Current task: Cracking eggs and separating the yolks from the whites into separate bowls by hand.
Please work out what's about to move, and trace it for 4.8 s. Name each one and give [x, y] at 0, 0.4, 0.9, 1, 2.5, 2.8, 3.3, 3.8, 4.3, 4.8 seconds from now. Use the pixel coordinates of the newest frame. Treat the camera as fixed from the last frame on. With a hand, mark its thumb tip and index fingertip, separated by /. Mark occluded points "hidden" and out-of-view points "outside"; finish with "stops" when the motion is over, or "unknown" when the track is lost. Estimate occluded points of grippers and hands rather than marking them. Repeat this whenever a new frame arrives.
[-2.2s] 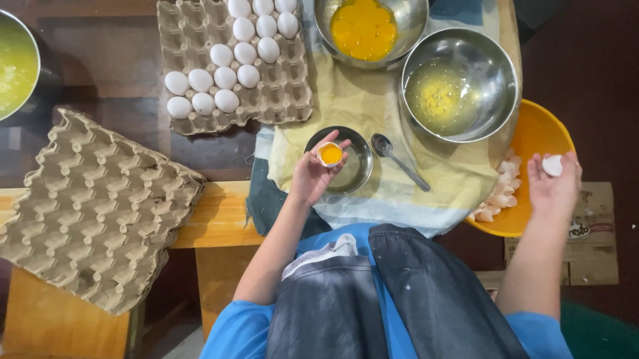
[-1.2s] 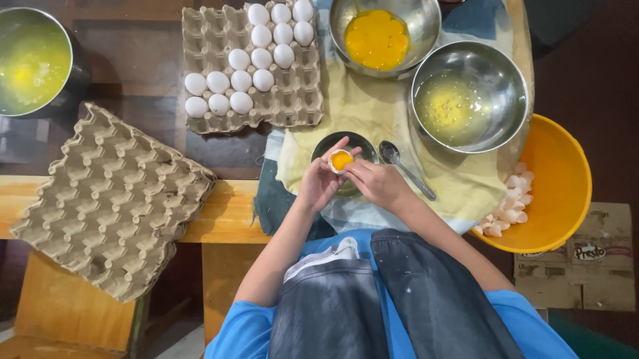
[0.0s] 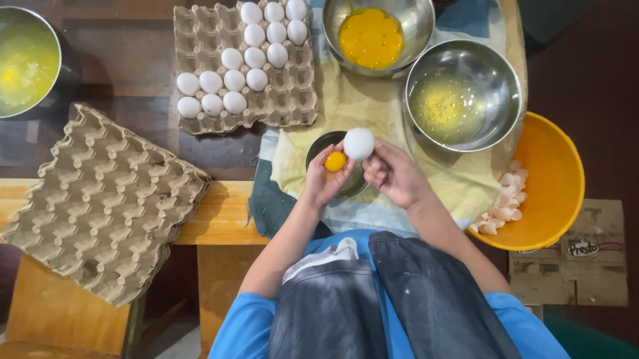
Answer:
egg yolk: [335, 162] [337, 161] [340, 156] [340, 154] [344, 148] [344, 147] [344, 160] [347, 165] [351, 164] [357, 161]
white eggshell half: [358, 144] [366, 157] [517, 133] [554, 139] [575, 160] hidden hidden hidden hidden hidden
left hand: [334, 145]/[349, 138] [335, 145]/[349, 137] [340, 141]/[357, 135] [342, 138]/[359, 134] [347, 126]/[369, 125] [346, 126]/[369, 125] [336, 143]/[356, 137] [324, 150]/[342, 137] [314, 153]/[330, 138] [312, 152]/[328, 138]
right hand: [375, 142]/[372, 153] [373, 172]/[367, 163] [509, 151]/[511, 145] [545, 153]/[545, 149] [572, 174]/[576, 165] [556, 154]/[557, 145] [367, 150]/[358, 153] [364, 150]/[348, 146] [365, 152]/[349, 146] [369, 149]/[354, 143]

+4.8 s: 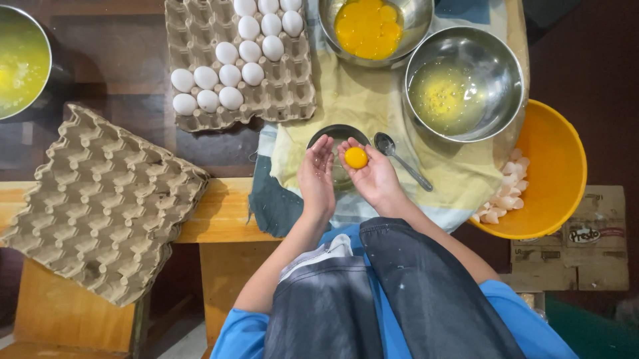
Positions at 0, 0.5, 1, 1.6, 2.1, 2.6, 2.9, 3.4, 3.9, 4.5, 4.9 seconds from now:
egg yolk: [355, 158] [360, 150] [360, 150] [360, 152] [359, 151] [356, 152] [345, 164] [337, 162] [340, 160] [354, 166] [359, 164]
left hand: [310, 151]/[325, 136] [318, 149]/[334, 139] [319, 138]/[335, 133] [330, 140]/[341, 132] [331, 144]/[334, 129] [335, 146]/[348, 147] [338, 145]/[349, 146] [334, 145]/[352, 138] [343, 139]/[355, 141] [353, 152]/[363, 144] [356, 175]/[356, 157]
right hand: [367, 145]/[352, 140] [370, 138]/[354, 132] [368, 138]/[352, 132] [370, 138]/[353, 134] [369, 139]/[352, 133] [368, 134]/[350, 131] [372, 132]/[353, 130] [394, 128]/[372, 124] [368, 151]/[362, 148] [359, 149]/[354, 153] [360, 149]/[352, 154]

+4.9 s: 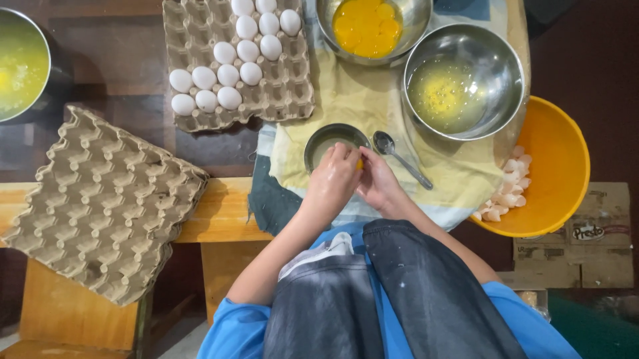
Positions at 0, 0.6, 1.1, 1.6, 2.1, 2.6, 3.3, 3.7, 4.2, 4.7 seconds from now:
egg yolk: [359, 164] [359, 166] [357, 167] [358, 165] [357, 162] [370, 95] [372, 31] stops
left hand: [357, 175]/[356, 157] [349, 171]/[353, 165] [348, 171]/[352, 165] [349, 170]/[351, 162] [352, 161]/[357, 152] [367, 84]/[371, 77] [366, 14]/outside [365, 9]/outside [373, 28]/outside [370, 11]/outside
right hand: [360, 148]/[352, 154] [356, 144]/[342, 146] [357, 148]/[344, 151] [356, 144]/[345, 150] [363, 146]/[354, 150] [379, 76]/[370, 77] [380, 19]/[379, 19] [381, 8]/[375, 4] [385, 16]/[376, 12] [383, 14]/[378, 8]

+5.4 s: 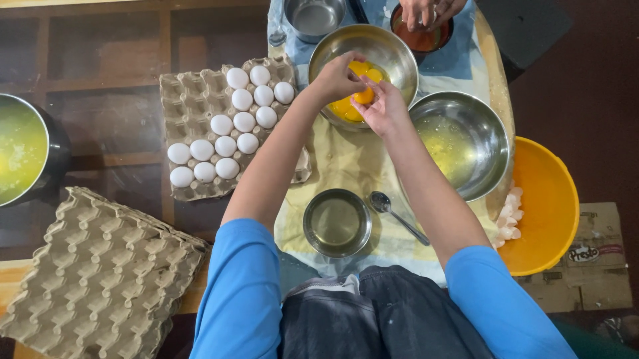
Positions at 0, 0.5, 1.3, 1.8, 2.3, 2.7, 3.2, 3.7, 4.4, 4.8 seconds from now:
left hand: [364, 87]/[367, 63] [366, 79]/[363, 54] [356, 79]/[352, 57] [345, 82]/[342, 59] [343, 79]/[338, 56] [345, 73]/[339, 51] [343, 72]/[339, 51] [335, 87]/[331, 72] [296, 171]/[338, 174] [383, 237]/[381, 189]
right hand: [376, 81]/[367, 78] [380, 79]/[368, 77] [381, 86]/[369, 81] [392, 97]/[379, 90] [387, 142]/[370, 136] [388, 156]/[372, 153] [386, 166]/[371, 163] [385, 174]/[369, 173] [385, 167]/[356, 170] [375, 170]/[346, 172]

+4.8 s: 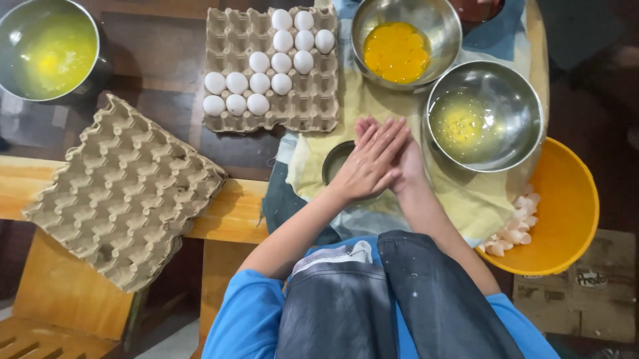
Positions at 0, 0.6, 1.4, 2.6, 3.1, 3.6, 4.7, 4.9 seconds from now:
white egg: [304, 62] [304, 62] [304, 62] [304, 62] [307, 60] [310, 57] [314, 146] [318, 151]
small steel bowl: [349, 170] [349, 170] [349, 170] [349, 170] [349, 170] [356, 169] [416, 121] [438, 108]
left hand: [403, 175]/[408, 128] [330, 172]/[351, 155] [347, 173]/[354, 146] [316, 87]/[313, 65] [300, 67]/[312, 48] [315, 67]/[303, 49] [321, 157]/[302, 142] [327, 162]/[307, 146]
right hand: [402, 124]/[372, 123] [438, 117]/[389, 114] [346, 199]/[347, 176] [425, 194]/[429, 187] [421, 190]/[429, 188] [381, 204]/[368, 193] [395, 165]/[398, 168] [414, 146]/[419, 157]

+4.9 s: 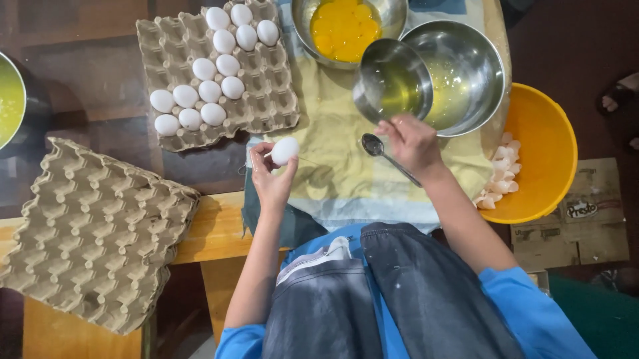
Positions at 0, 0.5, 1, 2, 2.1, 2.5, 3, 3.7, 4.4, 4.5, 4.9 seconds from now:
white egg: [285, 151] [291, 154] [294, 154] [299, 157] [300, 156] [301, 156] [296, 153] [317, 157] stops
small steel bowl: [393, 83] [429, 55] [477, 35] [455, 62] [461, 61] [454, 60] [329, 157] stops
metal spoon: [390, 160] [390, 160] [390, 160] [390, 160] [390, 160] [390, 160] [390, 160] [391, 156] [386, 149] stops
left hand: [296, 160]/[272, 148] [301, 162]/[278, 151] [302, 161]/[282, 151] [308, 164]/[288, 154] [309, 164]/[288, 154] [310, 163]/[290, 148] [305, 161]/[284, 145] [322, 161]/[307, 148] [319, 161]/[311, 142] stops
right hand: [380, 126]/[388, 136] [449, 67]/[446, 76] [518, 47]/[519, 42] [496, 70]/[498, 65] [499, 73]/[500, 68] [472, 84]/[478, 76] [347, 191]/[336, 185] [392, 164]/[401, 160] [393, 162]/[389, 160] stops

